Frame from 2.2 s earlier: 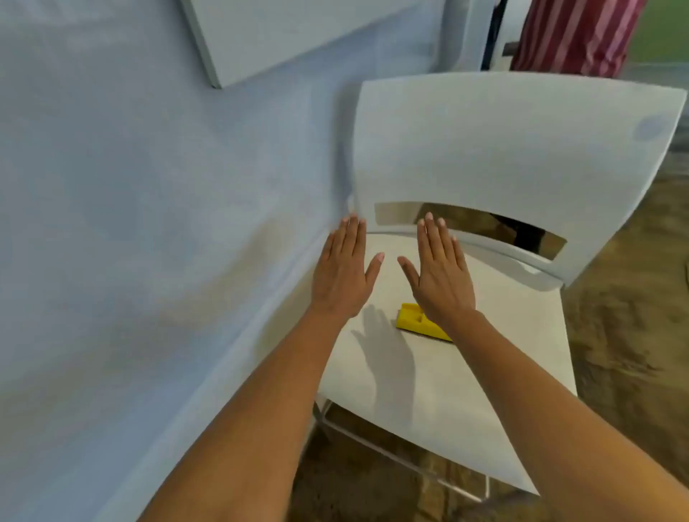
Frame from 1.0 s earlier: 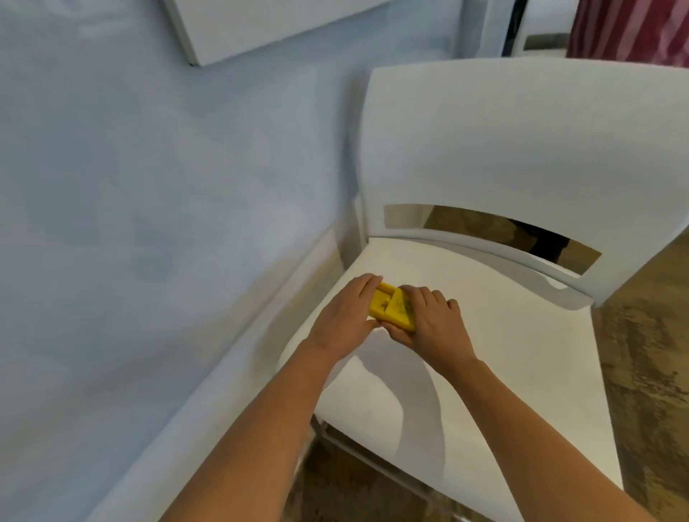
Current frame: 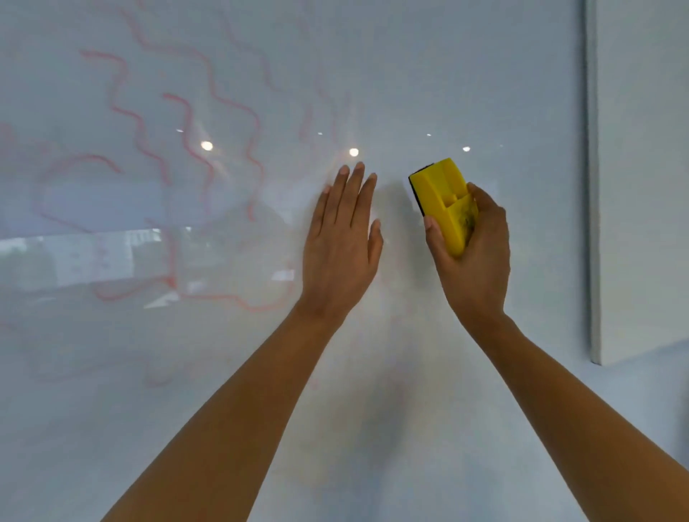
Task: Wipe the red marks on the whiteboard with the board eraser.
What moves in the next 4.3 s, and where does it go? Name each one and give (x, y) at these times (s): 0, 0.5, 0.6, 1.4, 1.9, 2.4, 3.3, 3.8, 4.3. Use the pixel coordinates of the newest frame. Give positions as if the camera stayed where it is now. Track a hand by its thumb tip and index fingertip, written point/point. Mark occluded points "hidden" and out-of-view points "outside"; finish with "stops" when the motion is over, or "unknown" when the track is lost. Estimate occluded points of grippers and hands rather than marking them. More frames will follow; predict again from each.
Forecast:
yellow board eraser: (447, 206) (329, 76) (318, 54) (277, 45) (279, 51) (244, 30) (163, 62) (132, 22) outside
left hand: (373, 217)/(365, 176) (194, 106)/(172, 55) (165, 95)/(139, 44) (114, 98)/(77, 42) (115, 99)/(77, 43) (115, 99)/(79, 44) (116, 103)/(80, 47) stops
right hand: (428, 216)/(473, 187) (322, 93)/(371, 53) (320, 73)/(362, 24) (297, 65)/(331, 13) (306, 66)/(338, 11) (266, 59)/outside (198, 79)/(201, 9) (155, 50)/outside outside

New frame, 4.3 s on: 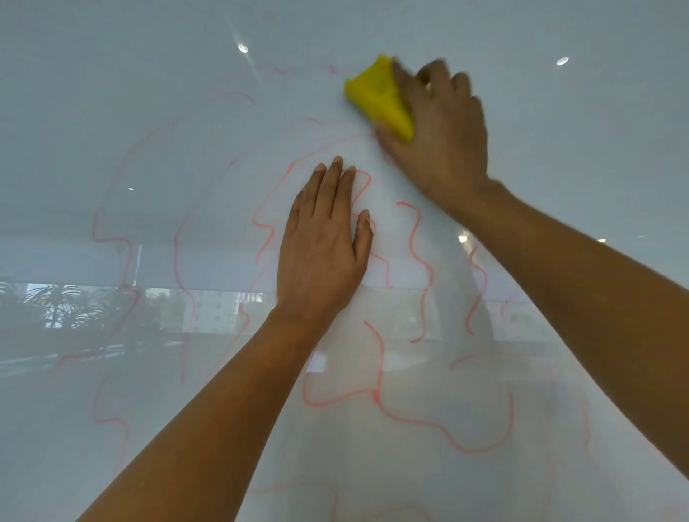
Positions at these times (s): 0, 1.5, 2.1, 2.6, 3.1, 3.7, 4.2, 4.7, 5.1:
yellow board eraser: (385, 98) (325, 216) (305, 232) (293, 206) (272, 140) (284, 68) (248, 45) (237, 47) (209, 86)
left hand: (358, 212)/(340, 168) (228, 223)/(213, 184) (227, 228)/(215, 187) (229, 229)/(217, 186) (228, 227)/(215, 186) (229, 228)/(216, 186) (230, 228)/(217, 186) (232, 231)/(219, 188) (188, 236)/(175, 194)
right hand: (388, 124)/(408, 61) (329, 236)/(335, 175) (312, 254)/(311, 191) (306, 225)/(305, 165) (275, 163)/(279, 102) (285, 94)/(294, 29) (245, 81)/(253, 14) (240, 70)/(258, 13) (212, 109)/(207, 44)

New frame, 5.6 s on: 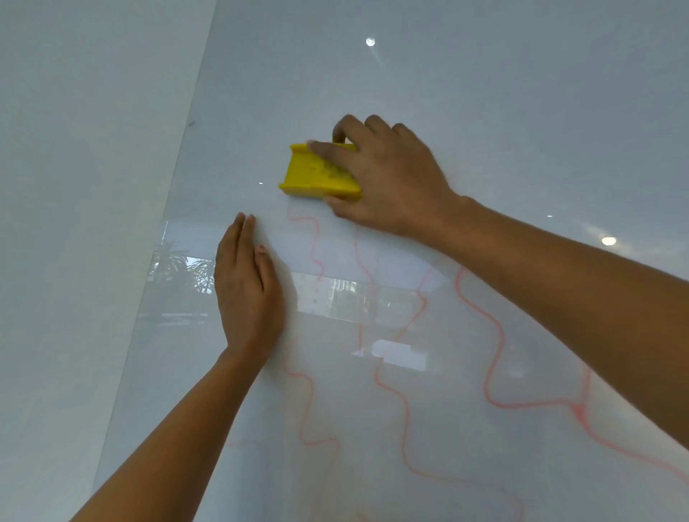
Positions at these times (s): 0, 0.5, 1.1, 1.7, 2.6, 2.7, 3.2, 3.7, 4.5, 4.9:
yellow board eraser: (323, 172) (278, 185) (293, 249) (286, 278) (263, 268) (239, 367) (250, 362) (209, 398) outside (417, 283)
left hand: (253, 249)/(245, 216) (246, 252)/(240, 219) (221, 245)/(241, 222) (213, 249)/(237, 223) (201, 245)/(235, 222) (199, 245)/(234, 224) (225, 251)/(243, 229) (230, 246)/(238, 223) (298, 271)/(305, 234) (328, 263)/(336, 228)
right hand: (335, 183)/(318, 126) (285, 203)/(275, 147) (309, 271)/(297, 216) (305, 293)/(291, 240) (280, 308)/(266, 254) (264, 375)/(239, 332) (267, 387)/(244, 349) (238, 390)/(219, 358) outside (422, 311)/(427, 247)

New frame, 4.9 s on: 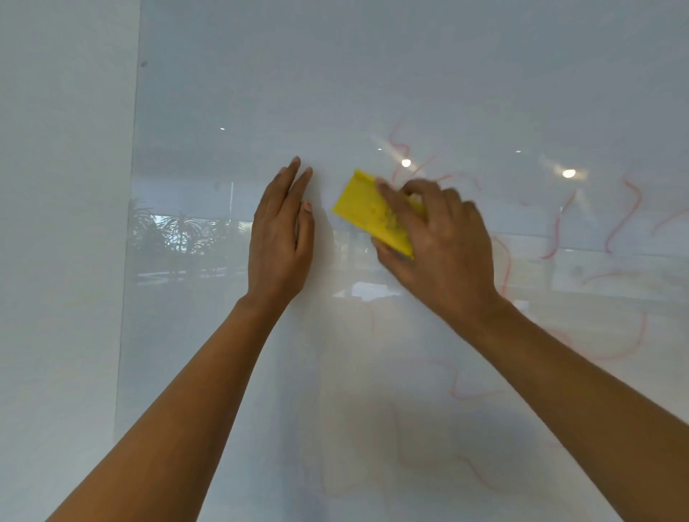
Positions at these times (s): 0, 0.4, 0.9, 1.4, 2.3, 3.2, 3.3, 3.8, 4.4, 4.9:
yellow board eraser: (378, 213) (361, 273) (411, 209) (407, 132) (414, 200) (614, 96) (534, 151) (634, 122) outside outside
left hand: (300, 200)/(305, 168) (311, 197)/(316, 167) (327, 190)/(329, 157) (335, 200)/(330, 163) (334, 203)/(329, 164) (413, 167)/(410, 124) (426, 165)/(422, 122) (433, 168)/(429, 126) stops
right hand: (383, 236)/(385, 180) (380, 290)/(366, 238) (426, 214)/(434, 157) (419, 161)/(425, 103) (434, 213)/(447, 157) (588, 130)/(660, 70) (531, 196)/(572, 136) (614, 155)/outside (665, 160)/outside outside

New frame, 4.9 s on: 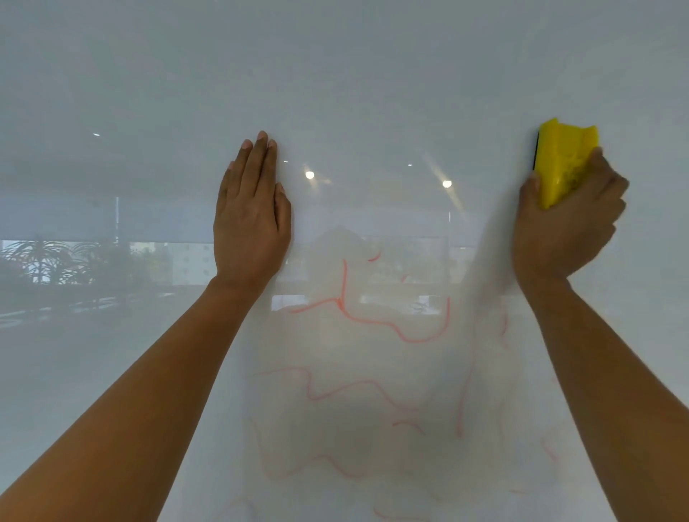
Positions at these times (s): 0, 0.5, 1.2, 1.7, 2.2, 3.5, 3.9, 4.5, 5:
yellow board eraser: (564, 162) (429, 188) (414, 193) (481, 154) (537, 202) (431, 194) (323, 339) (298, 373) (191, 395)
left hand: (270, 183)/(262, 143) (269, 184)/(262, 144) (266, 186)/(262, 144) (267, 186)/(262, 144) (266, 185)/(261, 144) (266, 188)/(263, 146) (265, 187)/(263, 147) (257, 200)/(262, 160) (247, 200)/(261, 175)
right hand: (527, 180)/(589, 157) (424, 210)/(452, 166) (398, 227)/(431, 182) (462, 174)/(516, 142) (521, 224)/(579, 199) (419, 216)/(457, 173) (340, 348)/(322, 304) (319, 387)/(298, 341) (225, 422)/(194, 385)

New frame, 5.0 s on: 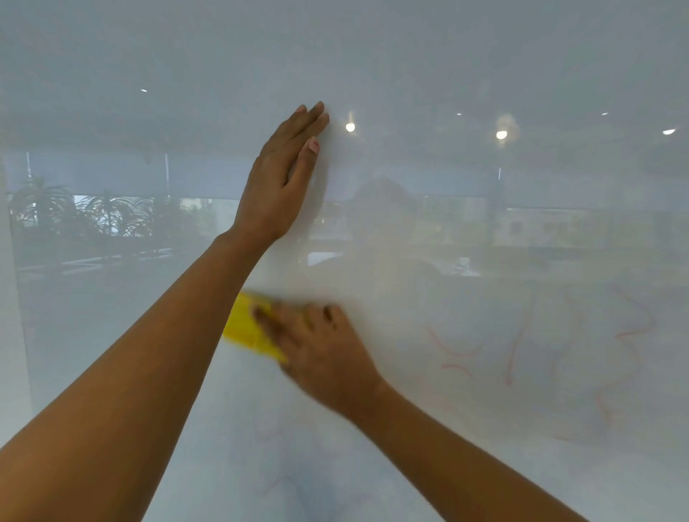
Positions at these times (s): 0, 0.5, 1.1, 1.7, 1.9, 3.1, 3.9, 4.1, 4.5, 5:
yellow board eraser: (258, 326) (288, 259) (267, 359) (265, 419) (285, 302) (514, 278) (634, 166) (531, 182) (623, 154) (507, 193)
left hand: (308, 141)/(320, 115) (287, 157)/(297, 128) (291, 185)/(292, 145) (289, 189)/(291, 148) (280, 176)/(290, 144) (344, 160)/(344, 123) (359, 177)/(351, 133) stops
right hand: (287, 352)/(261, 318) (293, 273)/(293, 222) (287, 368)/(262, 335) (287, 419)/(249, 406) (302, 310)/(287, 268) (504, 299)/(545, 261) (601, 182)/(677, 153) (516, 206)/(568, 160) (590, 173)/(666, 137) (517, 211)/(571, 169)

